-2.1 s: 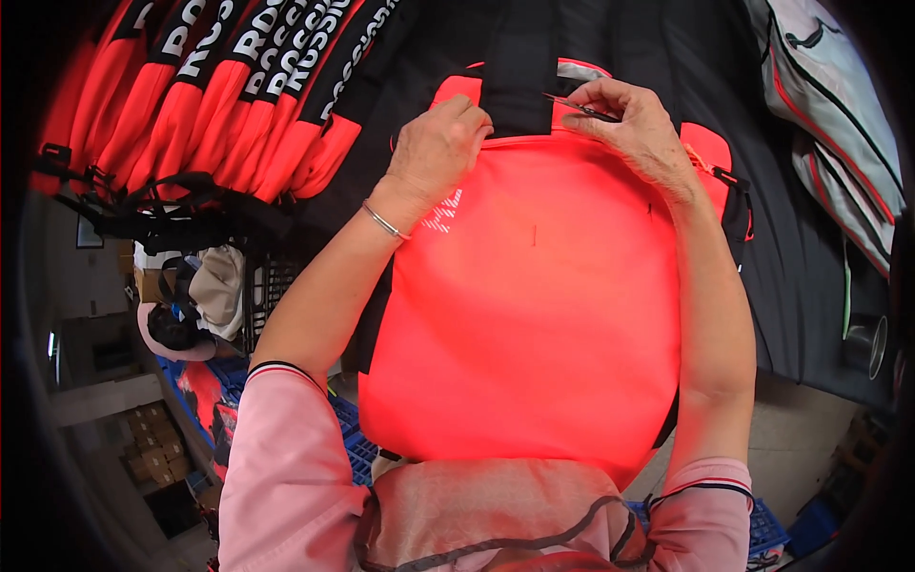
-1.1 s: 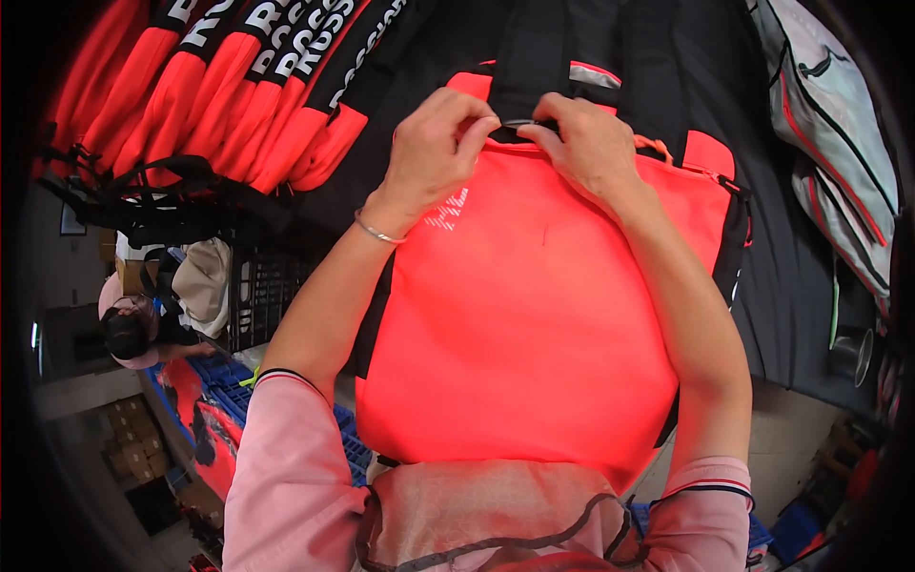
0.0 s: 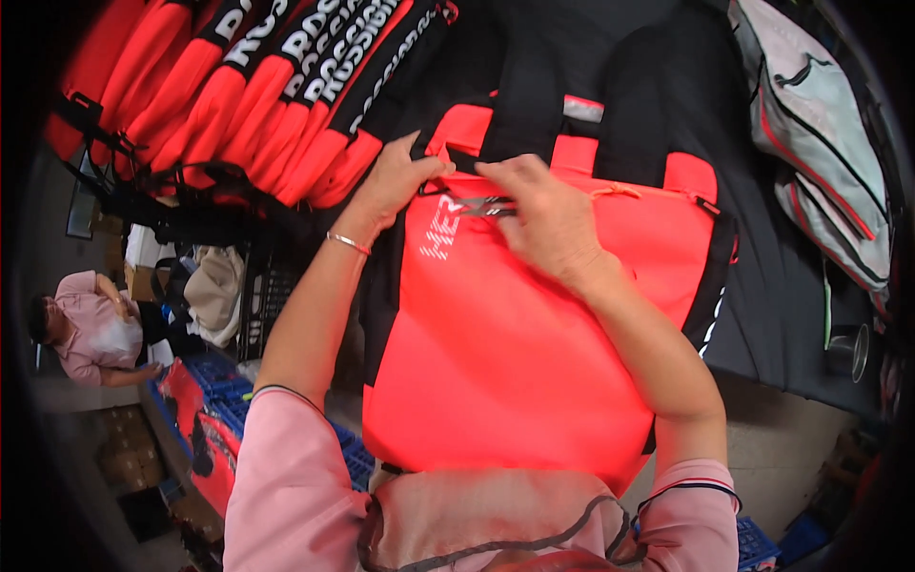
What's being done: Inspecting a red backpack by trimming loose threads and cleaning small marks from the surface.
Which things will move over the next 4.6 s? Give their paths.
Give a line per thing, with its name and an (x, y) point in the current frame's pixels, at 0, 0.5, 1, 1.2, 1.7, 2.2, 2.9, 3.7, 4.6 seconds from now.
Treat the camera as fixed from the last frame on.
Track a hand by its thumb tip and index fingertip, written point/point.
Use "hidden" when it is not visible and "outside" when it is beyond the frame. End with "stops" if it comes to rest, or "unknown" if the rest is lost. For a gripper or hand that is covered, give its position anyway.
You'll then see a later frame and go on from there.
red backpack with black trim: (523, 307) (548, 294) (563, 305) (549, 306) (575, 376) (556, 350) (561, 334) (560, 333) (540, 363)
black thread snips: (489, 207) (652, 116) (683, 83) (685, 135) (718, 288) (636, 329) (620, 395) (626, 395) (502, 518)
left hand: (452, 165)/(451, 154) (532, 204)/(532, 147) (567, 256)/(581, 204) (512, 100)/(529, 101) (643, 271)/(642, 255) (570, 398)/(594, 381) (566, 384)/(592, 371) (565, 398)/(587, 379) (492, 378)/(499, 360)
right hand: (510, 214)/(496, 170) (633, 108)/(624, 118) (659, 89)/(670, 95) (665, 138)/(673, 110) (694, 294)/(706, 261) (610, 335)/(597, 331) (614, 399)/(630, 394) (619, 398)/(631, 393) (489, 529)/(477, 491)

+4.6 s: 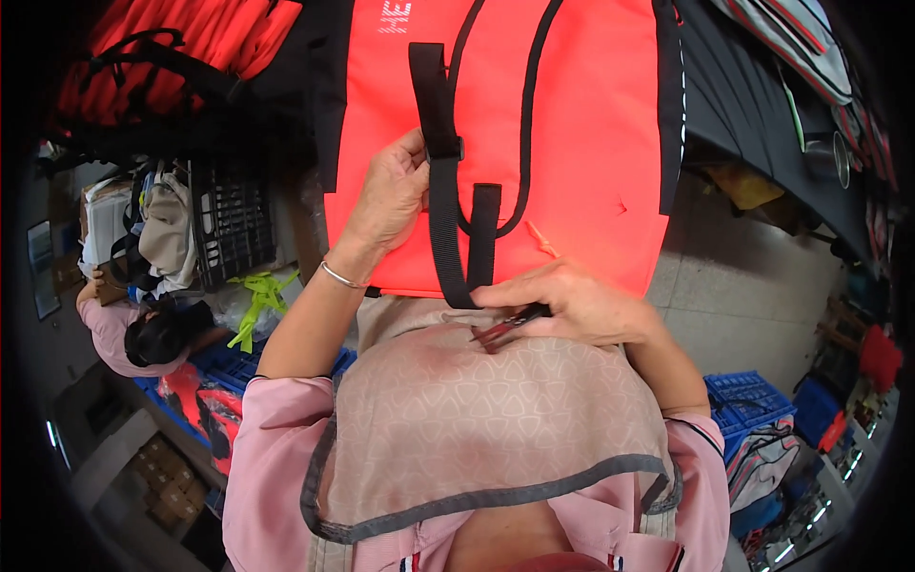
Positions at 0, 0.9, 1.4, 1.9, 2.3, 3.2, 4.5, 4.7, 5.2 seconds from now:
black thread snips: (512, 323) (579, 125) (579, 156) (592, 205) (561, 177) stops
left hand: (454, 154)/(457, 140) (507, 242)/(490, 174) (464, 201)/(468, 198) (471, 163)/(472, 164) (472, 167)/(486, 162) (477, 171)/(483, 160) (482, 176)/(498, 157) stops
right hand: (502, 343)/(473, 295) (541, 129)/(545, 143) (542, 162)/(552, 141) (564, 222)/(585, 170) (563, 191)/(579, 160) (559, 191)/(573, 167) (561, 191)/(572, 170) (556, 197)/(569, 169) (560, 189)/(573, 170)

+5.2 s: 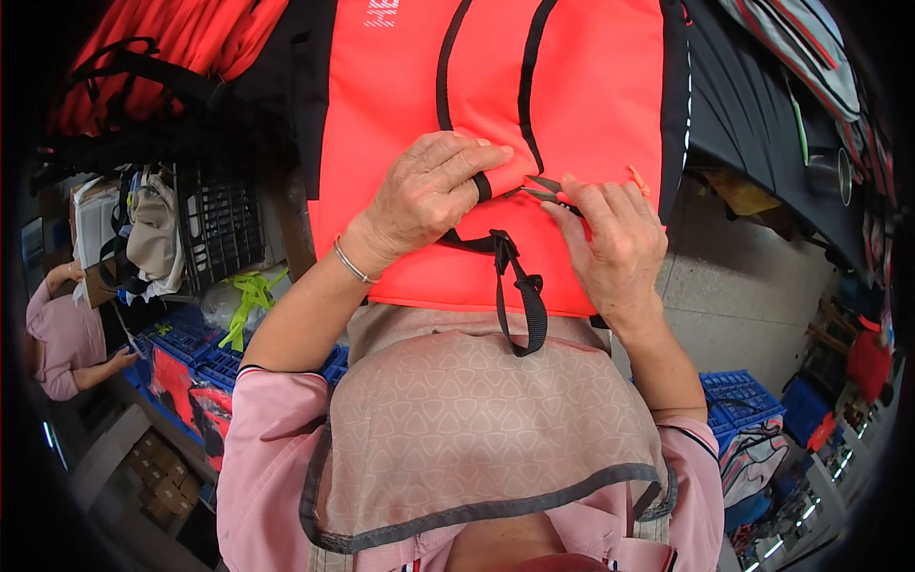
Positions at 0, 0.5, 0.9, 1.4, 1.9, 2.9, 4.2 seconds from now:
black thread snips: (556, 194) (555, 194) (560, 201) (592, 163) (573, 183) (574, 178) (524, 223)
left hand: (477, 191)/(492, 172) (474, 189)/(491, 173) (476, 182)/(506, 172) (507, 204)/(530, 182) (507, 203)/(526, 181) (510, 201)/(528, 176) (521, 132)/(543, 154)
right hand: (559, 206)/(573, 187) (554, 210)/(568, 184) (551, 212)/(569, 190) (573, 174)/(581, 159) (562, 196)/(580, 184) (562, 188)/(575, 188) (565, 215)/(525, 176)

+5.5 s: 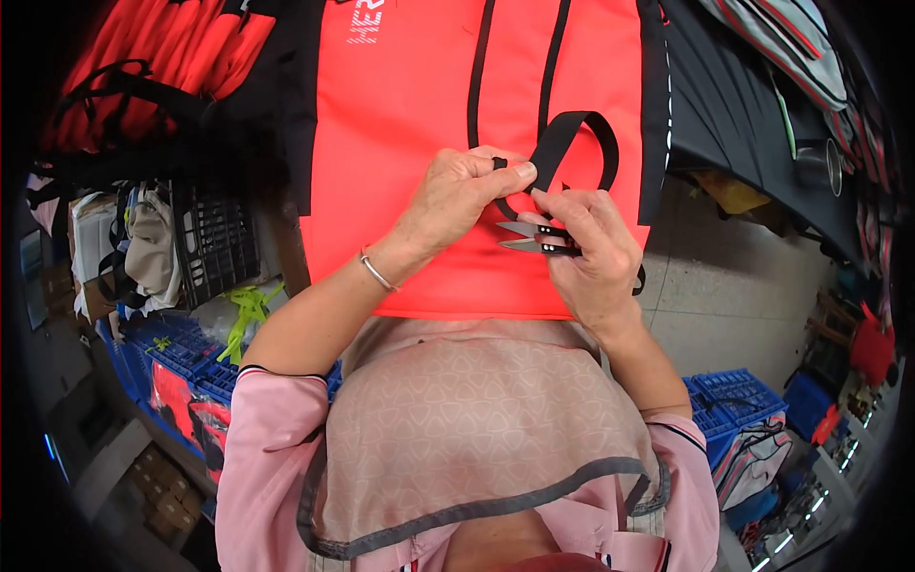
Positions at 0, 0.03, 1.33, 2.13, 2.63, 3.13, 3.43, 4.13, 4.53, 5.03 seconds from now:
black thread snips: (540, 239) (541, 237) (528, 260) (515, 249) (525, 243) (510, 294) (568, 248) (526, 247) (524, 235) (646, 256)
right hand: (546, 223)/(543, 191) (546, 223)/(544, 190) (543, 233)/(530, 213) (518, 197)/(517, 187) (530, 230)/(523, 208) (502, 299)/(481, 279) (546, 238)/(536, 216) (525, 209)/(518, 194) (512, 228)/(503, 203) (603, 256)/(597, 257)

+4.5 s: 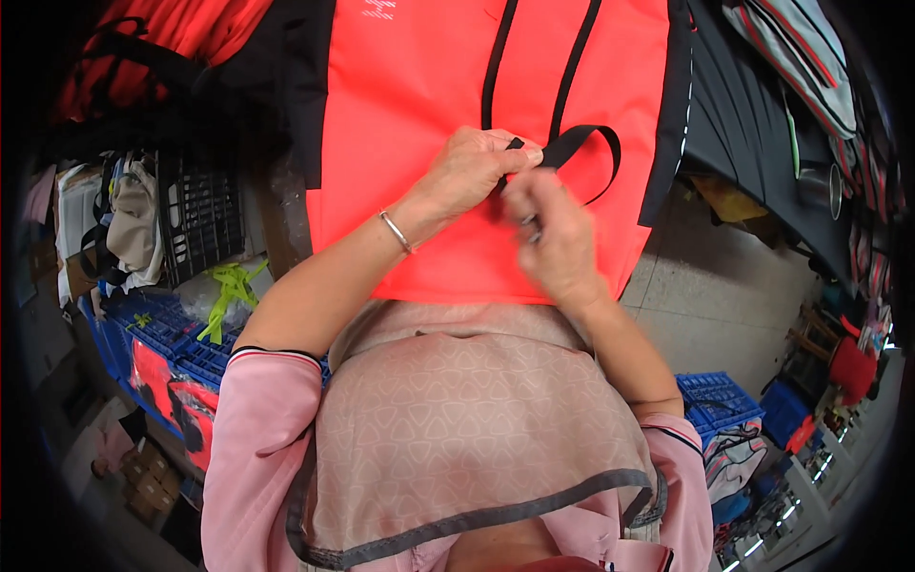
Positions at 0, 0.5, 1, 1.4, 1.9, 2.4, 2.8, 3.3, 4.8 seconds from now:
red backpack with black trim: (496, 114) (491, 119) (499, 130) (496, 125) (492, 79) (489, 90) (484, 83) (469, 64) (511, 82)
black thread snips: (532, 229) (656, 262) (597, 231) (603, 201) (693, 42) outside outside outside (589, 119)
left hand: (536, 155)/(538, 164) (533, 167)/(531, 180) (526, 249)/(512, 244) (526, 228)/(527, 228) (543, 276)/(488, 270) outside outside outside (526, 124)/(528, 93)
right hand: (519, 221)/(514, 194) (613, 258)/(607, 259) (571, 226)/(583, 201) (588, 212)/(611, 193) (662, 21)/(673, 13) outside outside outside (581, 128)/(591, 112)

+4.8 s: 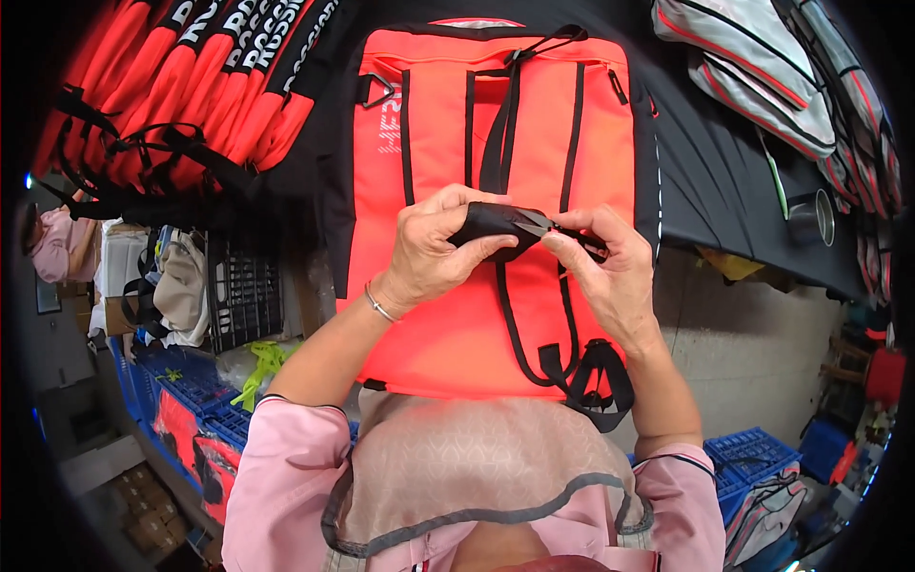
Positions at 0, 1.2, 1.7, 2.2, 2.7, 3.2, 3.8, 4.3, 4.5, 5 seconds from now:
red backpack with black trim: (495, 207) (490, 214) (484, 237) (483, 228) (474, 226) (474, 234) (485, 244) (493, 241) stops
black thread snips: (558, 230) (630, 211) (503, 310) (518, 279) (566, 423) (524, 219) (555, 270) (580, 313) (566, 320) (556, 308)
left hand: (509, 241)/(508, 215) (478, 328)/(478, 315) (454, 288)/(456, 294) (476, 250)/(487, 236) (462, 206)/(471, 192) (460, 298)/(473, 275) (481, 333)/(496, 322) (480, 292)/(466, 303) (484, 290)/(468, 299) (486, 292)/(490, 293)
right hand: (551, 239)/(560, 224) (599, 212)/(619, 180) (501, 305)/(483, 277) (539, 274)/(498, 239) (548, 430)/(521, 403) (497, 228)/(531, 217) (539, 192)/(527, 210) (570, 322)/(591, 294) (559, 329)/(580, 304) (559, 318)/(573, 299)

